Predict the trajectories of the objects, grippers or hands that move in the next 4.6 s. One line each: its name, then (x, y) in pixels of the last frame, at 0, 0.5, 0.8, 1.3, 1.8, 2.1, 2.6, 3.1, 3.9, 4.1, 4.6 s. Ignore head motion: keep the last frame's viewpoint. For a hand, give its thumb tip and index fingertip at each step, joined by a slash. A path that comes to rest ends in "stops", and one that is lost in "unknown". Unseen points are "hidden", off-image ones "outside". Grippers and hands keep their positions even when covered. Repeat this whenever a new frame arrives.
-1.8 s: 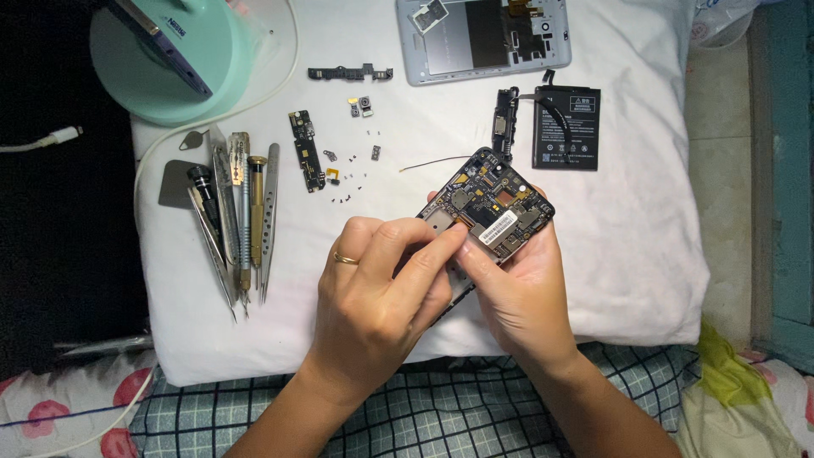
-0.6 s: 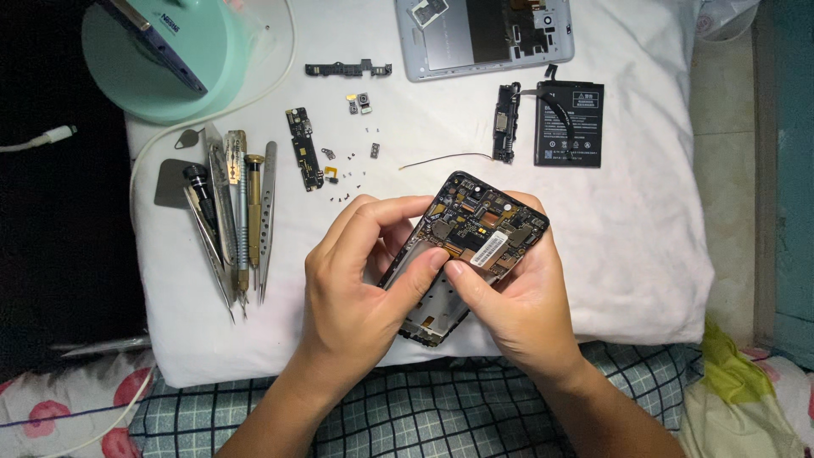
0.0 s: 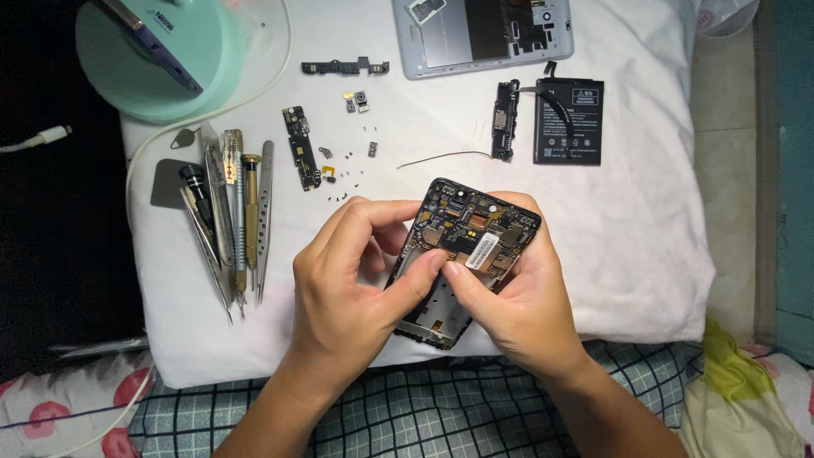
opened smartphone chassis with exposed circuit board: (455, 261) (457, 273) (457, 277) (453, 279) (460, 268) (471, 240) (463, 238) stops
left hand: (438, 255)/(417, 220) (437, 249)/(419, 227) (434, 248)/(422, 240) (430, 252)/(414, 246) (437, 263)/(431, 256) (469, 275)/(426, 241) (440, 252)/(434, 237) (441, 252)/(435, 217) (433, 248)/(451, 232) stops
right hand: (447, 269)/(474, 216) (446, 267)/(452, 213) (445, 268)/(448, 214) (440, 272)/(442, 219) (453, 262)/(462, 204) (479, 243)/(497, 187) (470, 244)/(491, 190) (475, 238)/(497, 187) (472, 242)/(496, 190) stops

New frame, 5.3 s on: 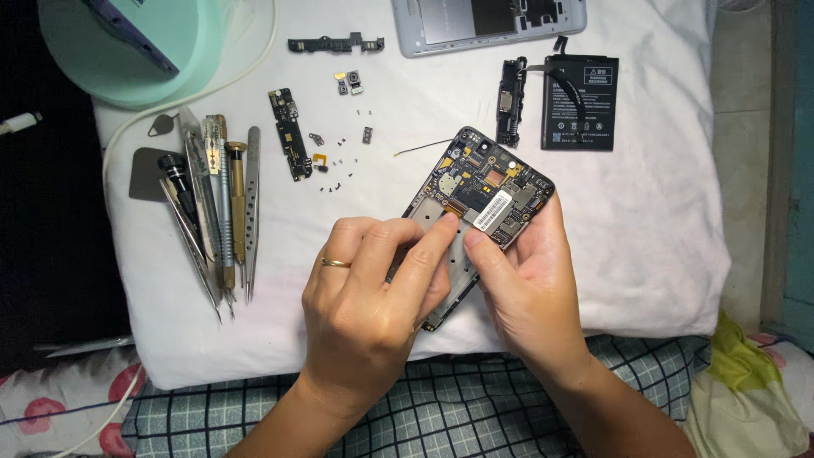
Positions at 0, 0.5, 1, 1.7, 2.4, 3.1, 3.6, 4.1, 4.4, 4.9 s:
opened smartphone chassis with exposed circuit board: (463, 228) (462, 228) (463, 228) (466, 229) (459, 259) (473, 287) (475, 274) (440, 236) (440, 230) (441, 229)
left hand: (431, 240)/(450, 222) (430, 238)/(449, 221) (433, 238)/(449, 220) (433, 247)/(451, 221) (410, 248)/(398, 183) (401, 250)/(409, 241) (436, 309)/(452, 207) (427, 299)/(409, 184) (432, 301)/(410, 181) (430, 308)/(412, 186)
right hand: (469, 235)/(494, 176) (469, 235)/(494, 176) (467, 234)/(493, 175) (447, 248)/(486, 175) (461, 265)/(453, 177) (461, 309)/(450, 183) (459, 272)/(456, 160) (474, 265)/(465, 232) (466, 250)/(465, 235) (479, 259)/(460, 241)

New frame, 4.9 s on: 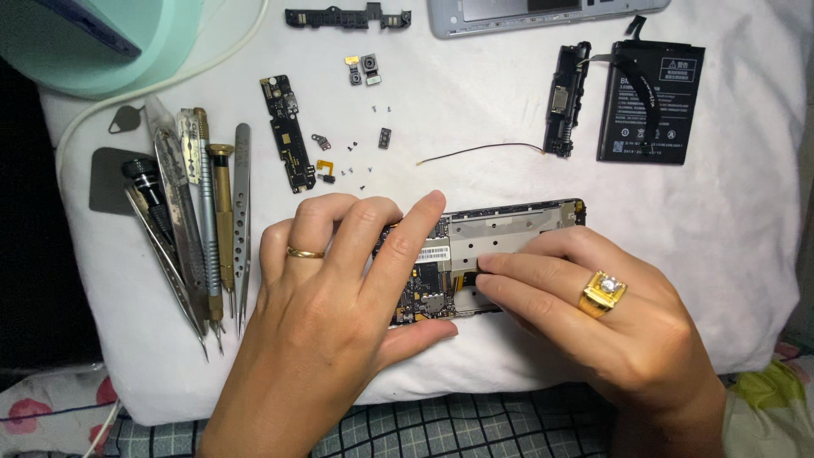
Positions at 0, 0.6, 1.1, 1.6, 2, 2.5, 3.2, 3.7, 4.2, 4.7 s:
right hand: (520, 309)/(493, 279) (503, 298)/(481, 279) (501, 299)/(480, 283) (497, 296)/(477, 280) (497, 293)/(475, 278) (501, 300)/(478, 279) (501, 300)/(472, 281) (501, 303)/(470, 274) (493, 303)/(464, 276) (499, 306)/(464, 279)

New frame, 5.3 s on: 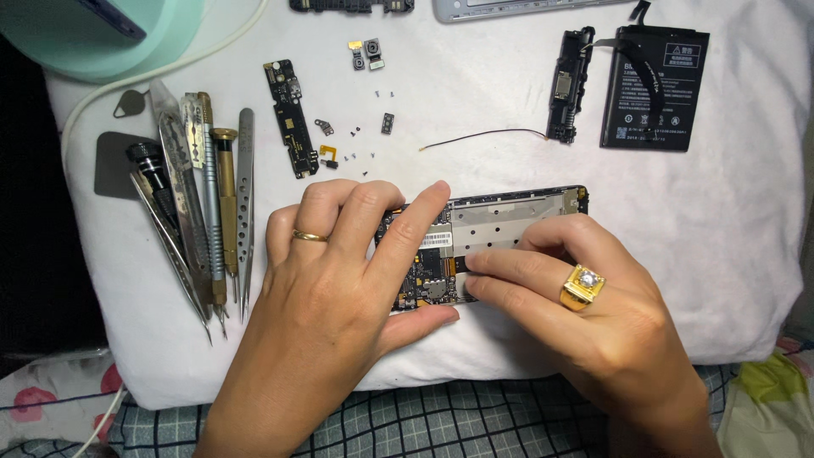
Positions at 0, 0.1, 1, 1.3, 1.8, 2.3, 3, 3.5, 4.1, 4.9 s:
left hand: (450, 326)/(440, 194) (450, 326)/(439, 195) (450, 325)/(435, 204) (450, 325)/(433, 206) (438, 330)/(424, 258) (436, 319)/(433, 286) (425, 335)/(427, 263) (418, 325)/(425, 225) (423, 327)/(429, 212) (419, 329)/(425, 215)
right hand: (499, 297)/(475, 271) (503, 294)/(476, 271) (488, 292)/(464, 264) (490, 287)/(461, 261) (495, 289)/(463, 264) (490, 288)/(466, 262) (488, 293)/(469, 265) (505, 253)/(512, 217) (472, 252)/(501, 208) (472, 248)/(500, 205)

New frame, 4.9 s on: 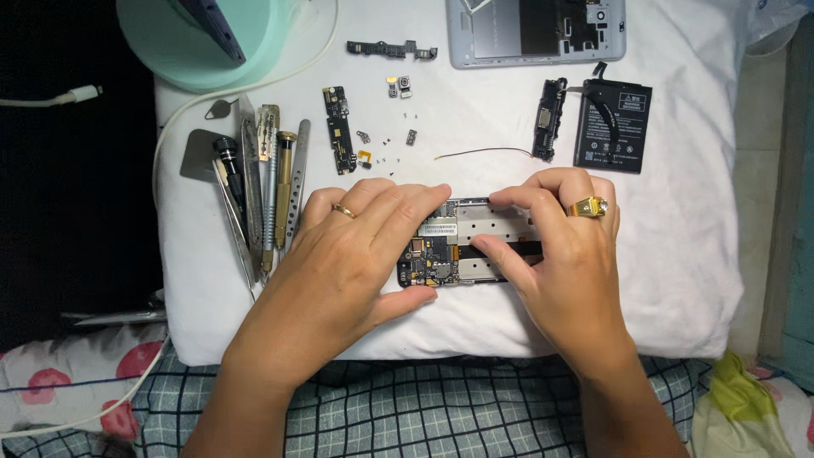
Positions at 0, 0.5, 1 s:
right hand: (476, 240)/(500, 204) (466, 265)/(482, 210) (457, 286)/(456, 266)

